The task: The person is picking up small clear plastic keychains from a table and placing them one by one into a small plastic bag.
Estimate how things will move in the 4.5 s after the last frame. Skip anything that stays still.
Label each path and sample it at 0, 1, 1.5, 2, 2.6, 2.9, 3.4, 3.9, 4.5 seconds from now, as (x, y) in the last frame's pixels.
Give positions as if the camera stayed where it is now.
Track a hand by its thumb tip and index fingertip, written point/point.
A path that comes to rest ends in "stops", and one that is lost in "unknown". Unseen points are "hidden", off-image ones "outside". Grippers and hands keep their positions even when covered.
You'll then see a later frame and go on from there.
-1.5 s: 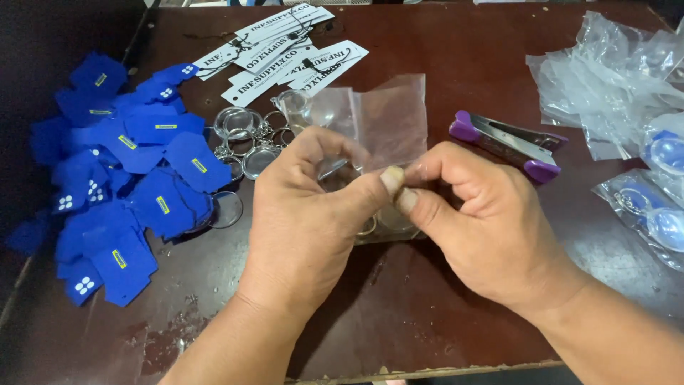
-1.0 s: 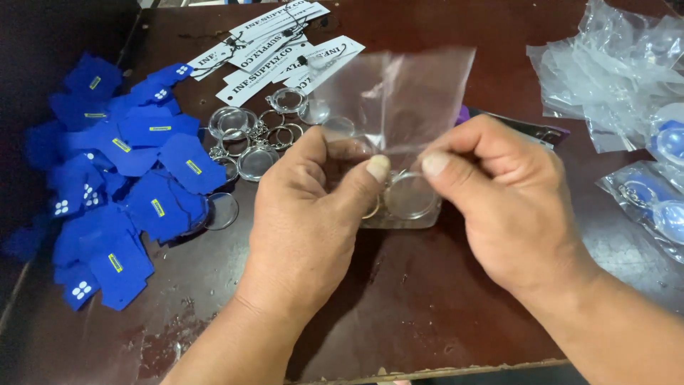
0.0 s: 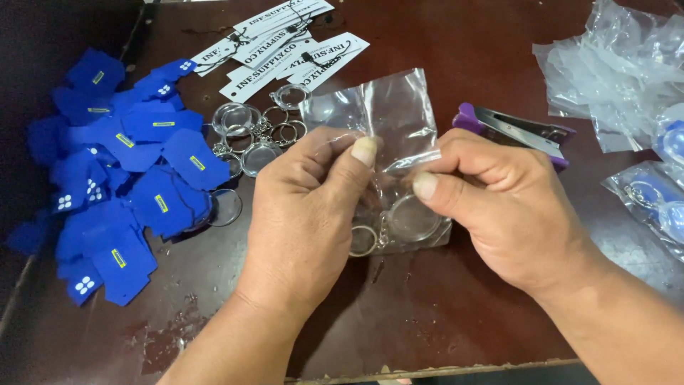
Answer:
clear plastic bag with keychain inside: (383, 163) (398, 218) (428, 151) (418, 193) (416, 230) (424, 252) (408, 272) (398, 260) (379, 229)
clear round plastic disc: (341, 129) (341, 129) (341, 129) (341, 129) (341, 129) (341, 129) (335, 128) (364, 141) (403, 157)
left hand: (369, 144)/(380, 160) (386, 159)/(388, 180) (396, 179)/(379, 149) (387, 165)/(393, 180) (424, 188)/(406, 205) (409, 196)/(406, 218) (392, 200)/(387, 226) (384, 198)/(372, 225) (353, 172)/(360, 188)
right hand: (417, 182)/(404, 188) (426, 174)/(423, 126) (478, 133)/(487, 132) (461, 152)/(460, 168) (445, 168)/(445, 180) (451, 152)/(428, 145) (377, 173)/(352, 137) (378, 173)/(373, 153) (399, 169)/(402, 146)

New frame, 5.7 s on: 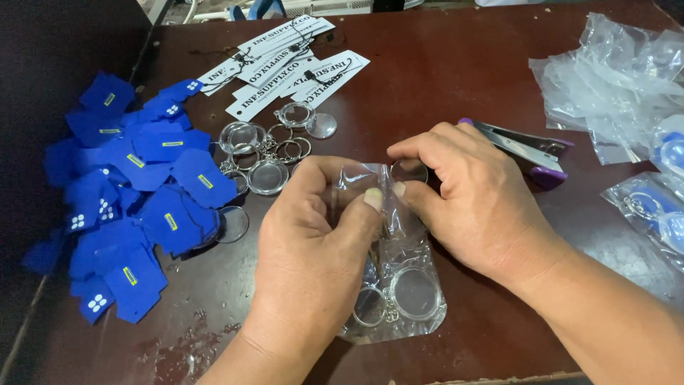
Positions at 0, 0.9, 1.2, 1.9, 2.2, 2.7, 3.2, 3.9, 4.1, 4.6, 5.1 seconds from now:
left hand: (371, 199)/(373, 185) (373, 205)/(375, 195) (374, 205)/(376, 192) (372, 203)/(376, 189) (370, 204)/(374, 190) (368, 198)/(370, 183) (375, 203)/(380, 184) (375, 215)/(384, 196) (370, 211)/(377, 189) (369, 203)/(376, 181) (370, 211)/(377, 194)
right hand: (398, 184)/(395, 159) (402, 186)/(395, 156) (406, 184)/(395, 158) (406, 181)/(394, 154) (402, 179)/(395, 145) (421, 184)/(404, 149) (419, 190)/(404, 153) (431, 196)/(418, 154) (429, 200)/(414, 159) (426, 206)/(411, 165) (422, 207)/(411, 164)

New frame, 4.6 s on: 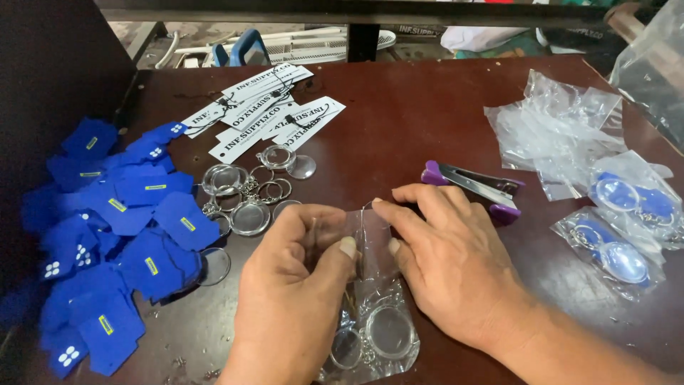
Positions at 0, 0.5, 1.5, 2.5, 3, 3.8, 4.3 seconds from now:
clear plastic bag with keychain inside: (370, 294) (372, 295) (374, 295) (340, 245) (359, 252) (370, 277) (373, 276)
clear round plastic disc: (377, 213) (378, 216) (394, 229) (440, 209) (418, 190) (407, 198) (398, 227)
left hand: (346, 242)/(353, 221) (347, 249)/(353, 232) (349, 249)/(356, 235) (296, 217)/(294, 199) (332, 211)/(334, 201) (353, 235)/(360, 225) (352, 240)/(357, 230)
right hand: (400, 241)/(385, 203) (397, 243)/(384, 202) (397, 247)/(392, 210) (454, 198)/(443, 211) (418, 185)/(418, 183) (404, 207)/(398, 189) (395, 230)/(394, 235)

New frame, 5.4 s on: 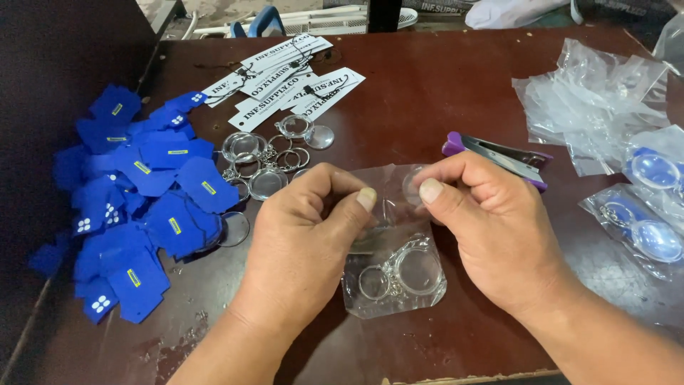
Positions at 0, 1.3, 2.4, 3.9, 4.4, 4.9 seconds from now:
clear round plastic disc: (421, 185) (419, 188) (423, 190) (429, 191) (428, 166) (429, 183)
right hand: (426, 188)/(414, 190) (424, 195)/(411, 194) (430, 195)/(421, 190) (430, 188)/(427, 196) (431, 176)/(420, 167) (425, 176)/(426, 183)

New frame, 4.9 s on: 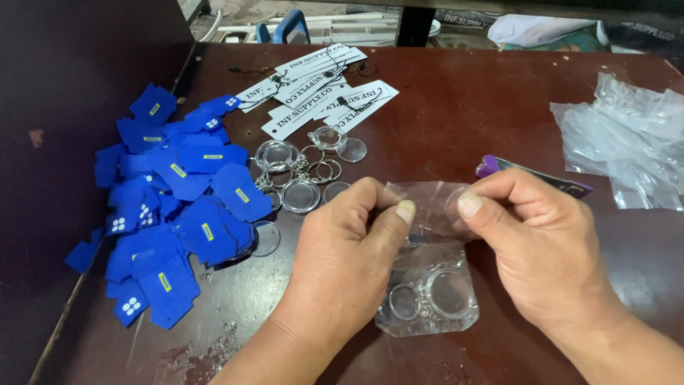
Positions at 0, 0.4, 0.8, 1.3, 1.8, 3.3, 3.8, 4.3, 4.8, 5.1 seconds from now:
clear round plastic disc: (463, 207) (467, 202) (463, 207) (463, 214) (463, 221) (496, 172) (463, 202) (451, 218) (467, 201) (465, 199)
left hand: (404, 209)/(401, 234) (400, 209)/(395, 235) (403, 210)/(395, 238) (411, 216)/(399, 240) (408, 216)/(409, 233) (427, 224)/(403, 240) (430, 233)/(406, 242) (424, 225)/(405, 238) (411, 215)/(407, 234) (408, 216)/(405, 236)
right hand: (459, 200)/(460, 208) (466, 197)/(464, 205) (459, 207)/(459, 215) (458, 208)/(462, 215) (454, 209)/(458, 219) (506, 171)/(516, 169) (472, 201)/(471, 189) (460, 213)/(457, 208) (478, 193)/(474, 191) (478, 192)/(473, 189)

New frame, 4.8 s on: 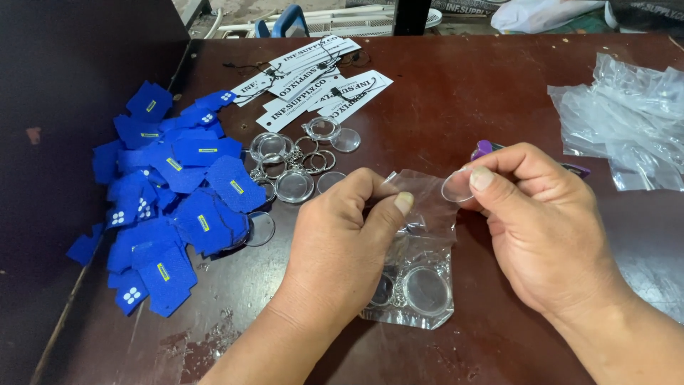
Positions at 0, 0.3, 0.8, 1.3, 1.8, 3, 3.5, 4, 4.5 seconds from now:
clear plastic bag with keychain inside: (416, 250) (413, 250) (413, 256) (410, 249) (410, 236) (444, 189) (454, 197) (445, 206) (464, 219)
clear round plastic disc: (461, 185) (458, 183) (435, 208) (443, 201) (438, 210) (480, 179) (460, 174) (454, 183) (468, 193)
left hand: (403, 201)/(400, 219) (400, 201)/(397, 221) (408, 207)/(416, 202) (395, 194)/(400, 208) (390, 194)/(395, 206) (450, 235)/(407, 158) (468, 194)/(460, 190) (442, 181)/(447, 193) (474, 182)/(451, 191)
right hand: (471, 176)/(467, 174) (471, 176)/(466, 173) (445, 197)/(433, 186) (445, 199)/(447, 179) (436, 207)/(424, 189) (493, 147)/(502, 98) (479, 161)/(484, 112) (495, 155)/(498, 106) (489, 173)/(509, 167)

